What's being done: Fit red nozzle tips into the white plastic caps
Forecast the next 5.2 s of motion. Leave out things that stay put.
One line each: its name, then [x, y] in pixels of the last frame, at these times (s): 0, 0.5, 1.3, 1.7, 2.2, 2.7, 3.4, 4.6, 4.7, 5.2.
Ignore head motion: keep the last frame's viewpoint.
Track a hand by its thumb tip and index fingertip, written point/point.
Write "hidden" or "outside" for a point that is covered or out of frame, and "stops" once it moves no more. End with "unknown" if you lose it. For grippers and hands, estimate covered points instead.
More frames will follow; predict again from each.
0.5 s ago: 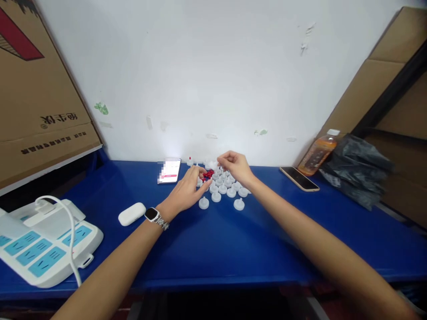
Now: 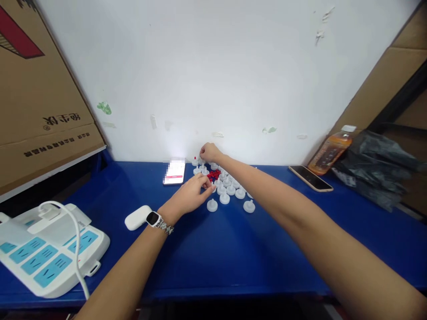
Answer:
white plastic cap: hidden hidden [208, 177] [205, 176] [208, 179] [206, 180] [220, 186] [220, 160] [216, 159] [207, 162]
red nozzle tip: [212, 159] [201, 158] stops
red nozzle tip: hidden hidden hidden hidden hidden hidden [225, 177] [218, 154] [214, 152] hidden
left hand: [216, 186]/[210, 191] [209, 182]/[207, 189] [212, 178]/[208, 173] [210, 179]/[206, 182] [213, 182]/[208, 184] [212, 182]/[206, 184] [222, 188]/[220, 188] [212, 181]/[208, 171] [210, 180]/[208, 177] [214, 183]/[211, 186]
right hand: [203, 156]/[201, 156] [214, 158]/[214, 159] [210, 166]/[211, 171] [216, 175]/[217, 173] [216, 175]/[217, 174] [215, 175]/[216, 174] [223, 177]/[223, 179] [218, 153]/[218, 155] [216, 150]/[214, 152] [209, 158]/[207, 157]

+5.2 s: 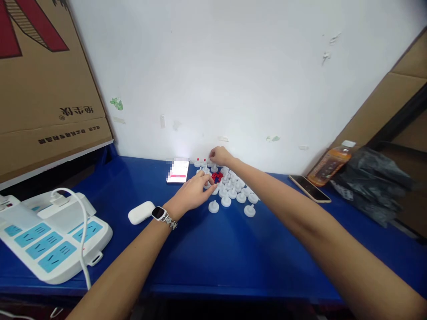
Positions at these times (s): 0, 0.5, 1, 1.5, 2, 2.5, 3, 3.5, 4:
white plastic cap: hidden hidden hidden hidden [202, 176] [198, 178] [206, 176] [205, 178] [215, 182]
red nozzle tip: hidden hidden hidden hidden hidden hidden hidden [215, 173] [233, 176]
left hand: [218, 184]/[214, 187] [222, 188]/[217, 190] [219, 187]/[216, 190] [214, 179]/[212, 180] [211, 176]/[207, 165] [203, 179]/[205, 171] [215, 177]/[212, 178] [215, 180]/[209, 182] [222, 186]/[216, 182]
right hand: [213, 160]/[210, 159] [212, 160]/[214, 157] [213, 162]/[214, 161] [216, 164]/[217, 163] [213, 164]/[215, 166] [215, 181]/[215, 179] [214, 182]/[215, 182] [217, 175]/[217, 175] [234, 175]/[232, 179]

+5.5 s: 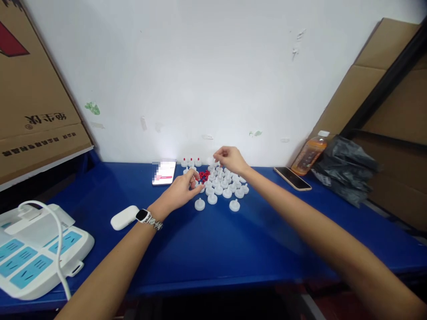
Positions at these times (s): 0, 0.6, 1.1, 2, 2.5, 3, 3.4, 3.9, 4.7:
white plastic cap: [216, 163] [203, 163] stops
red nozzle tip: [215, 157] [207, 158] [201, 159] stops
red nozzle tip: hidden hidden hidden hidden hidden hidden hidden [202, 174] [214, 171]
left hand: [205, 186]/[200, 180] [205, 187]/[199, 189] [206, 186]/[201, 189] [204, 180]/[201, 179] [199, 176]/[197, 175] [196, 178]/[195, 176] [197, 179]/[195, 176] [196, 178]/[195, 176] [206, 184]/[204, 182]
right hand: [213, 157]/[214, 159] [205, 160]/[203, 160] [212, 158]/[213, 158] [213, 155]/[213, 156] [204, 169]/[205, 173] [204, 180]/[204, 177] [203, 179]/[203, 176] [203, 176]/[204, 175] [215, 171]/[214, 173]

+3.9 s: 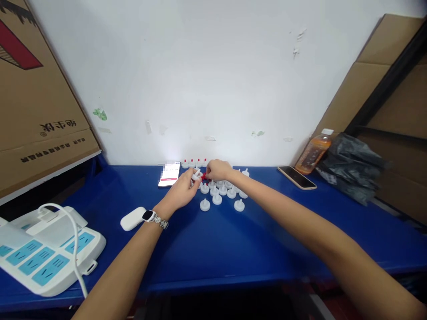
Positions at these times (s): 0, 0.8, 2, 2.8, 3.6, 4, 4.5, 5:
white plastic cap: [197, 176] [206, 180] [217, 184] [212, 163] stops
red nozzle tip: [206, 174] [219, 171] [217, 177] hidden [213, 160] stops
left hand: [201, 179]/[200, 177] [211, 184]/[209, 182] [219, 189]/[218, 185] [211, 187]/[209, 188] [208, 182]/[204, 178] [207, 181]/[205, 177] [206, 179]/[201, 182] [206, 179]/[202, 181]
right hand: [208, 176]/[209, 176] [219, 172]/[219, 173] [217, 178]/[222, 180] [214, 160]/[212, 160] [216, 161]/[215, 163] [207, 169]/[207, 172] [210, 177]/[211, 177] [208, 171]/[210, 173]

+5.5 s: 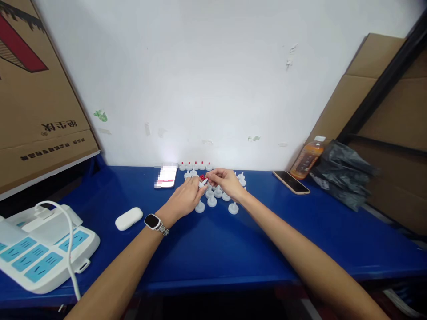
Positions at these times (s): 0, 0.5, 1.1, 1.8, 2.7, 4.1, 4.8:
white plastic cap: [203, 183] [207, 186] [209, 184] [217, 166] stops
red nozzle tip: [207, 176] [210, 178] [209, 179] [218, 160] hidden hidden hidden
left hand: [207, 187]/[202, 190] [210, 190]/[204, 192] [212, 188]/[209, 188] [208, 187]/[207, 181] [208, 186]/[206, 182] [201, 183]/[197, 182] [199, 182]/[195, 181]
right hand: [207, 174]/[208, 177] [209, 178]/[215, 180] [209, 178]/[216, 180] [221, 160]/[219, 160] [220, 163]/[220, 165] [204, 185]/[207, 182] [205, 187]/[206, 186]

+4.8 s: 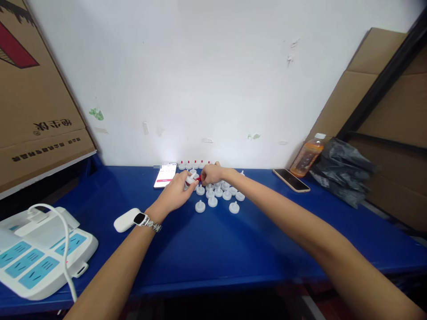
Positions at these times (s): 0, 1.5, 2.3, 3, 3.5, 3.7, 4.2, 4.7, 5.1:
white plastic cap: [191, 179] [200, 185] [201, 187] [204, 187] [209, 190] [210, 191] [212, 188] [227, 164] [223, 166]
red nozzle tip: hidden hidden [215, 195] [215, 181] [214, 182] [212, 185] [214, 182] [228, 158] [223, 159]
left hand: [198, 181]/[194, 180] [206, 190]/[201, 188] [207, 191]/[201, 192] [211, 192]/[206, 189] [214, 194]/[210, 192] [215, 194]/[208, 196] [220, 192]/[214, 190] [218, 193]/[217, 187] [219, 196]/[218, 192]
right hand: [204, 186]/[205, 185] [223, 196]/[223, 195] [216, 199]/[217, 197] [215, 181]/[217, 182] [214, 180]/[216, 182] [213, 183]/[215, 186] [216, 181]/[217, 185] [230, 160]/[227, 161] [224, 155]/[222, 156]

